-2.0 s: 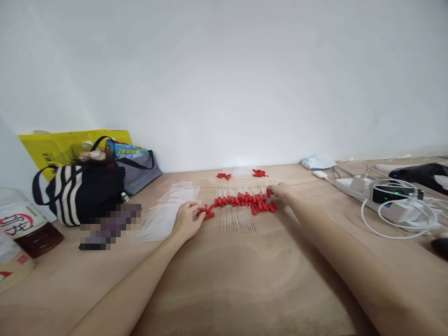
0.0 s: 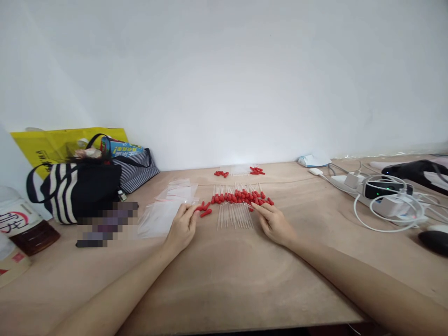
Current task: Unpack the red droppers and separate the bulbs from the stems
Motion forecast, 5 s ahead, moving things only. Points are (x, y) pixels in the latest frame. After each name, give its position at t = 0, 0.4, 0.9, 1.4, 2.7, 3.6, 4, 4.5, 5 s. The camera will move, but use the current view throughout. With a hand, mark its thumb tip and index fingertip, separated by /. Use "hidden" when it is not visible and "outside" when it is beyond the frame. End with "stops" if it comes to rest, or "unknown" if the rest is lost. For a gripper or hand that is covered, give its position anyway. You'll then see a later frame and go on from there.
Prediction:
red dropper bulb: (197, 208) (195, 198) hidden hidden hidden hidden hidden hidden hidden
red dropper bulb: hidden hidden hidden hidden (231, 219) (231, 227) (207, 207) (190, 203) (191, 206)
clear dropper stem: hidden hidden hidden hidden (241, 220) (240, 226) (252, 205) (246, 212) hidden
left hand: (197, 212)/(201, 207) (195, 198)/(193, 198) (193, 197)/(195, 202) (211, 201)/(208, 202) (224, 222)/(225, 221) (225, 225)/(226, 229) (204, 211)/(210, 204) (190, 208)/(188, 200) (185, 211)/(190, 203)
right hand: (261, 214)/(251, 206) (250, 204)/(245, 205) (247, 214)/(246, 212) (259, 202)/(259, 204) (245, 223)/(240, 218) (251, 225)/(249, 226) (264, 213)/(256, 207) (248, 208)/(242, 208) (236, 227)/(239, 213)

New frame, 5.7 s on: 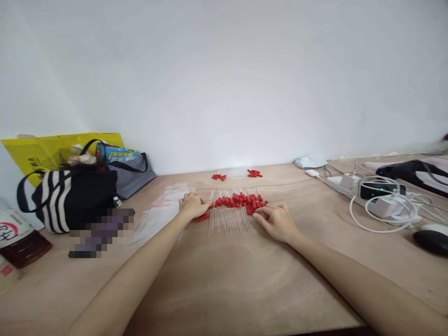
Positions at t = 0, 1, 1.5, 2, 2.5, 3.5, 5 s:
red dropper bulb: hidden (228, 227) (230, 230) (231, 234) (215, 227) (187, 211) hidden
clear dropper stem: hidden (239, 227) (238, 229) (239, 232) (249, 222) hidden hidden
left hand: (212, 201)/(204, 207) (226, 228)/(224, 228) (232, 234)/(234, 229) (230, 235)/(234, 237) (219, 228)/(222, 229) (190, 207)/(189, 209) (220, 223)/(219, 222)
right hand: (255, 214)/(254, 217) (243, 232)/(241, 229) (240, 232)/(235, 227) (242, 234)/(240, 234) (252, 224)/(249, 225) (235, 224)/(243, 221) (248, 225)/(244, 204)

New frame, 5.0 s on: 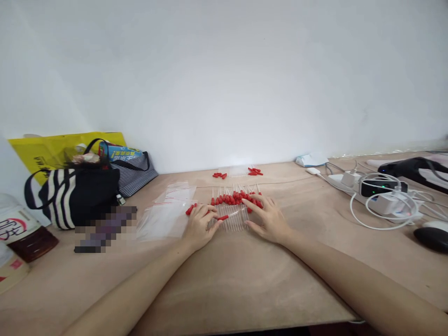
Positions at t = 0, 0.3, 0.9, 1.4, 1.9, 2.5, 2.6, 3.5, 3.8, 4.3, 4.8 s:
red dropper bulb: (223, 217) (227, 222) (229, 223) (231, 228) (223, 228) (191, 202) (191, 203) hidden hidden hidden hidden
clear dropper stem: (235, 213) (238, 221) (238, 222) (238, 227) (239, 224) (246, 211) (244, 212) hidden hidden hidden hidden
red dropper bulb: hidden hidden hidden hidden hidden hidden hidden hidden hidden (213, 211) (225, 222)
clear dropper stem: hidden hidden hidden hidden hidden hidden hidden hidden hidden (230, 204) (235, 221)
left hand: (220, 219)/(219, 219) (224, 224)/(223, 223) (233, 230)/(234, 219) (232, 229)/(234, 230) (220, 224)/(223, 226) (192, 203)/(191, 196) (195, 204)/(192, 198) (214, 197)/(207, 200) (215, 198)/(208, 198) (213, 211)/(213, 212) (226, 223)/(229, 217)
right hand: (248, 221)/(243, 201) (242, 227)/(237, 217) (242, 223)/(236, 221) (242, 227)/(240, 227) (251, 221)/(248, 223) (248, 206)/(243, 206) (247, 207)/(242, 208) (236, 228)/(241, 209) (245, 215)/(248, 208) (244, 216)/(243, 199) (239, 223)/(236, 222)

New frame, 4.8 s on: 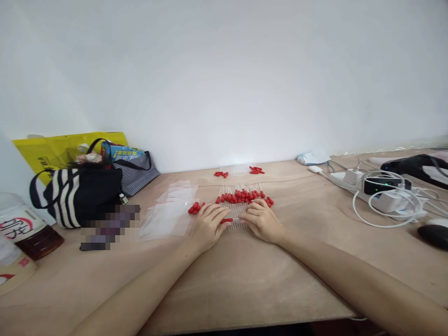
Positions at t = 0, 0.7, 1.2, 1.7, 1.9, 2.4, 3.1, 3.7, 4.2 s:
red dropper bulb: (227, 220) (230, 224) (210, 213) (198, 202) (196, 205) hidden hidden hidden hidden
clear dropper stem: (237, 219) (239, 222) (254, 209) (247, 212) hidden hidden hidden hidden hidden
red dropper bulb: hidden (216, 201) (216, 201) (216, 201) (216, 201) (218, 207) (221, 216) (230, 218) (233, 225)
clear dropper stem: hidden (219, 192) (219, 192) (219, 192) (219, 192) (225, 200) (235, 213) (240, 216) (240, 223)
left hand: (229, 222)/(231, 216) (227, 223)/(233, 227) (207, 215)/(212, 211) (204, 204)/(203, 199) (206, 201)/(203, 200) (219, 199)/(214, 202) (223, 218)/(221, 218) (234, 222)/(233, 216) (232, 225)/(235, 227)
right hand: (242, 221)/(238, 220) (242, 224)/(244, 228) (265, 211)/(260, 209) (247, 209)/(243, 209) (241, 218)/(241, 212) (256, 201)/(256, 208) (245, 221)/(241, 199) (242, 220)/(238, 217) (247, 222)/(243, 224)

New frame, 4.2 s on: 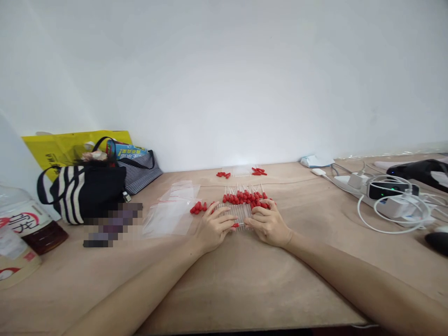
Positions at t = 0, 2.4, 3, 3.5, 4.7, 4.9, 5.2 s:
red dropper bulb: hidden hidden (230, 216) (235, 219) (235, 224) stops
clear dropper stem: hidden (220, 183) (241, 216) (244, 219) (243, 223) stops
left hand: (234, 226)/(237, 228) (222, 189)/(219, 191) (227, 218)/(231, 215) (236, 222)/(239, 216) (233, 223)/(234, 227) stops
right hand: (249, 223)/(245, 225) (253, 210)/(251, 210) (247, 221)/(244, 212) (247, 221)/(243, 219) (251, 224)/(246, 225) stops

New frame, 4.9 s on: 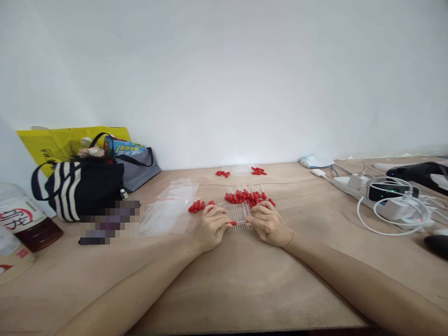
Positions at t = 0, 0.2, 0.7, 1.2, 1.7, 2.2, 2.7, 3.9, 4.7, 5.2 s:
red dropper bulb: (233, 223) (233, 223) (200, 198) (197, 202) hidden hidden hidden hidden hidden hidden
clear dropper stem: (242, 222) (242, 222) (250, 197) (240, 212) hidden hidden hidden hidden hidden hidden
red dropper bulb: hidden hidden hidden hidden hidden hidden (227, 220) (215, 215) (195, 201) hidden
clear dropper stem: hidden hidden hidden hidden hidden hidden (239, 218) (255, 208) (239, 214) hidden
left hand: (231, 223)/(233, 227) (230, 223)/(232, 226) (200, 200)/(203, 193) (205, 202)/(203, 203) (229, 198)/(224, 202) (229, 193)/(225, 200) (224, 222)/(222, 221) (215, 214)/(217, 213) (204, 200)/(202, 203) (216, 196)/(213, 197)
right hand: (250, 223)/(246, 224) (250, 223)/(245, 223) (258, 204)/(252, 200) (239, 212)/(239, 216) (239, 221)/(243, 217) (256, 212)/(254, 212) (246, 225)/(241, 213) (263, 211)/(259, 210) (238, 214)/(237, 210) (244, 211)/(242, 205)

